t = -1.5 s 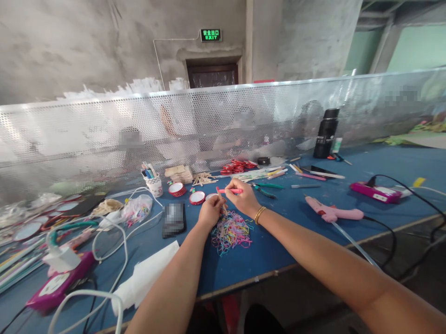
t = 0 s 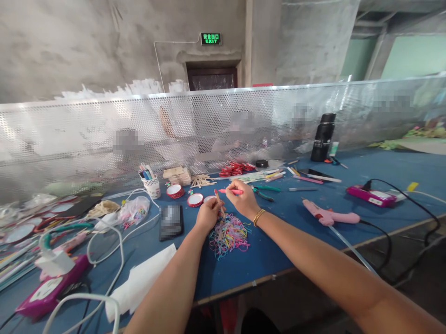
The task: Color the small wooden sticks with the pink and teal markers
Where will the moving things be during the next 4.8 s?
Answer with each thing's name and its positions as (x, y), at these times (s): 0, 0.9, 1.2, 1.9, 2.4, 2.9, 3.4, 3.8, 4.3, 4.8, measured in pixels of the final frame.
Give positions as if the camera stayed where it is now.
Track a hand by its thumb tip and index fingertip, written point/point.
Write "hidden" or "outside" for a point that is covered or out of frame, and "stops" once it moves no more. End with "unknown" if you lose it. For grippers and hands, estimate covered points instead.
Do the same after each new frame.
pink marker: (232, 192) (230, 192) (233, 192) (231, 194) (232, 192) (229, 193) (229, 193) (231, 192) (232, 191) (224, 186)
right hand: (228, 191)/(229, 194) (228, 192)/(229, 195) (229, 193)/(230, 195) (227, 193)/(229, 196) (229, 191)/(230, 194) (226, 192)/(227, 195) (227, 192)/(228, 195) (227, 191)/(228, 194) (228, 190)/(229, 193) (220, 184)/(216, 183)

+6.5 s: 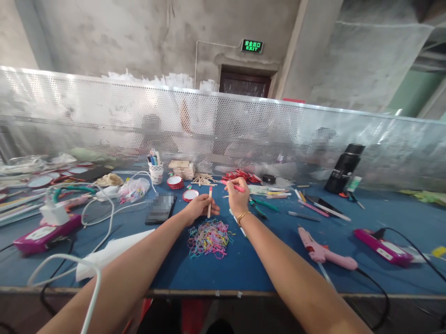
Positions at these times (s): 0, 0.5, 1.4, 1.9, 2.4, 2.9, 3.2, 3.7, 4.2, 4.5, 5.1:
pink marker: (235, 186) (223, 194) (216, 195) stops
right hand: (230, 182)/(230, 186) (217, 191)/(217, 193) (212, 192)/(213, 196) stops

